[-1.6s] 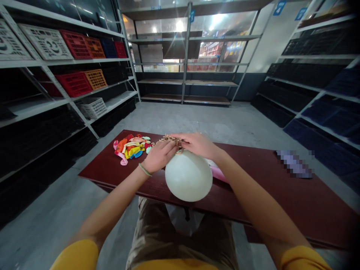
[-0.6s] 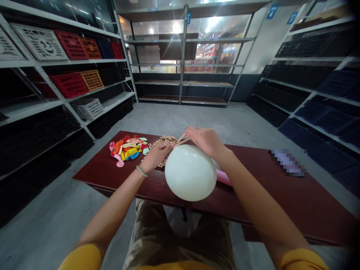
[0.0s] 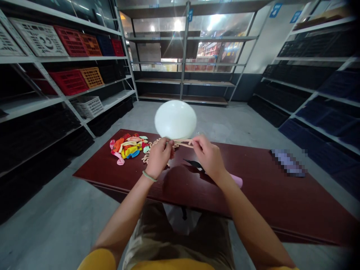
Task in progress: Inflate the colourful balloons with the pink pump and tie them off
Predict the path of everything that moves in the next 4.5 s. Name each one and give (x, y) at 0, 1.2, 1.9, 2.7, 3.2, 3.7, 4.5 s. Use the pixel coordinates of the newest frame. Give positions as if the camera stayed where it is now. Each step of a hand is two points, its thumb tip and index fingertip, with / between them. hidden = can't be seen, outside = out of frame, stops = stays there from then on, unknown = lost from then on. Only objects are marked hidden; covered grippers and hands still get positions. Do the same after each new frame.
pale white-green balloon: (175, 121) (184, 157) (196, 173) (184, 157) (183, 158) (181, 150) (182, 151)
beige tie band: (183, 143) (183, 159) (178, 161) (183, 167) (180, 165) (179, 162) (178, 163)
left hand: (172, 141)/(172, 149) (181, 160)/(182, 166) (184, 165)/(184, 175) (179, 162)/(178, 167) (184, 165)/(182, 169) (178, 162)/(180, 161) (177, 159)/(178, 160)
right hand: (194, 142)/(192, 144) (188, 151)/(189, 149) (175, 154)/(174, 154) (190, 170)/(188, 172) (185, 163)/(185, 165) stops

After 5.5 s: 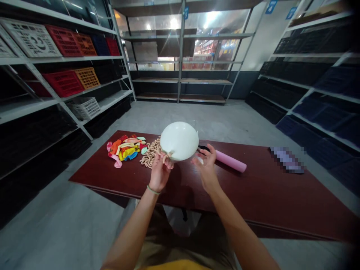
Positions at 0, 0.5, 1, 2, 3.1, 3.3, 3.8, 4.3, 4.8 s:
pale white-green balloon: (179, 141) (183, 143) (195, 121) hidden hidden hidden hidden hidden hidden
pink balloon: (118, 163) (118, 163) (118, 163) (114, 162) (177, 167) (187, 167) (193, 167) (174, 155) (151, 156)
pink hand pump with black nozzle: (226, 160) (226, 160) (226, 160) (226, 160) (226, 160) (226, 160) (226, 160) (216, 157) (182, 176)
beige tie band: (168, 156) (178, 164) (190, 139) hidden hidden hidden hidden hidden hidden
left hand: (166, 154)/(164, 158) (178, 164)/(178, 167) (153, 152)/(154, 146) (111, 162)/(112, 159) (173, 167)/(177, 168) (188, 173)/(189, 174) (192, 172)/(194, 176) (174, 154)/(176, 152) (149, 151)/(153, 148)
right hand: (195, 157)/(207, 145) (194, 149)/(200, 141) (204, 124)/(213, 120) (128, 154)/(126, 153) (177, 161)/(175, 163) (186, 162)/(183, 164) (199, 156)/(195, 154) (218, 162)/(216, 152) (185, 183)/(181, 165)

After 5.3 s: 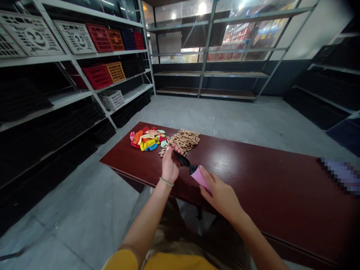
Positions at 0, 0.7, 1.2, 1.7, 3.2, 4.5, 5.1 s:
pink balloon: (170, 151) (173, 151) (175, 150) (172, 132) (170, 144) stops
pink hand pump with black nozzle: (200, 178) (200, 181) (201, 178) (213, 184) (198, 180) (220, 201) (209, 192)
left hand: (171, 146)/(175, 146) (173, 148)/(178, 148) (182, 151)/(186, 156) (182, 136)/(184, 142) (181, 149)/(182, 153) stops
right hand: (204, 186)/(201, 167) (204, 189)/(203, 170) (204, 187)/(205, 169) (220, 198)/(218, 177) (205, 193)/(205, 174) (231, 217)/(226, 192) (218, 208)/(215, 184)

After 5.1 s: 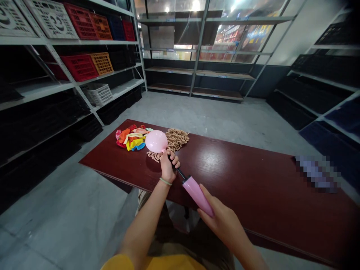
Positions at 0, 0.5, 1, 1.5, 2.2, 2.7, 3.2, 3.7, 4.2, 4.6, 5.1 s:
pink balloon: (156, 142) (154, 141) (153, 141) (154, 141) (153, 139) (150, 138) (152, 139) (150, 137) stops
pink hand pump with black nozzle: (195, 193) (191, 185) (209, 205) (187, 182) (187, 181) (205, 202) (187, 184) (198, 190) (203, 197) (194, 186) (203, 191)
right hand: (203, 209)/(202, 185) (197, 198)/(196, 177) (219, 223)/(213, 195) (194, 197)/(193, 176) (193, 195)/(192, 174) (215, 219)/(211, 193) (192, 197)/(193, 176) (205, 203)/(202, 180) (210, 213)/(207, 188) (199, 199)/(198, 177) (210, 206)/(207, 183)

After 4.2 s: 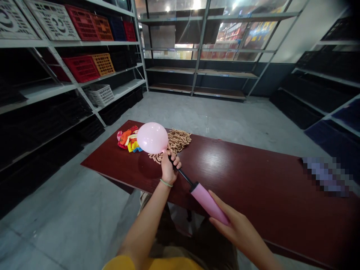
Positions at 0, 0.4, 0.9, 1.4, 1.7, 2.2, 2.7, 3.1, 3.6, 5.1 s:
pink balloon: (152, 138) (151, 138) (150, 138) (158, 133) (156, 134) (151, 138) (152, 135) (180, 134) (180, 135) (195, 163)
pink hand pump with black nozzle: (206, 201) (197, 190) (206, 195) (193, 183) (202, 193) (197, 184) (230, 177) (229, 173) (226, 172) (239, 183)
left hand: (168, 149)/(171, 154) (168, 149)/(171, 155) (167, 148)/(170, 154) (174, 143)/(177, 149) (175, 144)/(177, 149) (173, 144)/(176, 150) (170, 142)/(174, 149) (179, 153)/(179, 160) (181, 156)/(181, 164) (167, 152)/(171, 154)
right hand: (214, 217)/(210, 192) (203, 203)/(201, 180) (214, 211)/(210, 186) (197, 194)/(198, 173) (206, 202)/(205, 180) (200, 196)/(202, 175) (233, 189)/(235, 173) (231, 181)/(234, 166) (226, 178)/(230, 162) (185, 157)/(179, 158)

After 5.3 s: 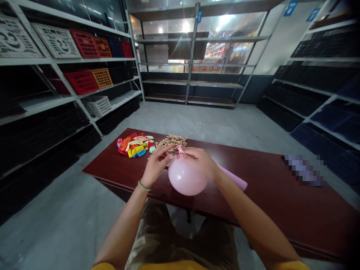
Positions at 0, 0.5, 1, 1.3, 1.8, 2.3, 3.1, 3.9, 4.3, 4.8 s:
pink balloon: (187, 175) (189, 183) (188, 176) (184, 177) (197, 179) (204, 179) (205, 169) (195, 168) (191, 167) (189, 163)
beige tie band: hidden hidden hidden (180, 143) (186, 137) (186, 143) (189, 139) (190, 151) (185, 152) (182, 157)
left hand: (173, 155)/(174, 146) (175, 160)/(175, 163) (169, 159)/(170, 162) (168, 160)/(170, 162) (177, 161)/(181, 162) (183, 164)/(186, 166) (183, 157)/(184, 157) (187, 155)/(189, 156) (186, 152)/(186, 152) (185, 151)/(183, 152)
right hand: (182, 154)/(177, 159) (177, 166)/(174, 171) (179, 141)/(179, 141) (181, 142)/(181, 143) (187, 135)/(186, 137) (187, 142)/(185, 144) (189, 134)/(189, 135) (195, 149)/(192, 150) (194, 157)/(188, 158) (185, 163)/(183, 163)

